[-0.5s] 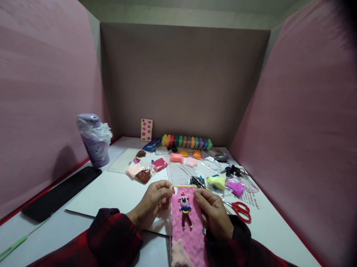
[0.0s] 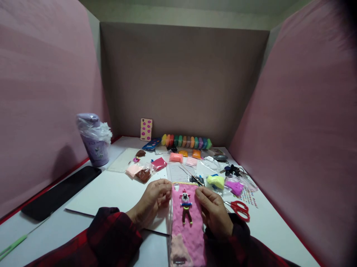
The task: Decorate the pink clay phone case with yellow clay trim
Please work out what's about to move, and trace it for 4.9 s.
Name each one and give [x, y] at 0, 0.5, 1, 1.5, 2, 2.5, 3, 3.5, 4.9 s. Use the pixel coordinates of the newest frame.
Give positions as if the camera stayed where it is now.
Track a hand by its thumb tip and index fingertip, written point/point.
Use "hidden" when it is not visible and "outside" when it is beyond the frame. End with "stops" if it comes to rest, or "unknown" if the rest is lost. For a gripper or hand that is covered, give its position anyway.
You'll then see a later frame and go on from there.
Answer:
pink clay phone case with cartoon figure: [187, 224] [190, 220] [190, 220] [191, 219] stops
left hand: [173, 186]/[171, 190] [168, 180]/[170, 181] [170, 183]/[170, 179] [165, 173]/[162, 185] [165, 169]/[159, 176] [160, 168]/[163, 167] [158, 177]/[159, 179] [150, 178]/[154, 182] [158, 176]/[156, 182]
right hand: [195, 190]/[195, 198] [200, 187]/[202, 194] [200, 187]/[202, 195] unknown

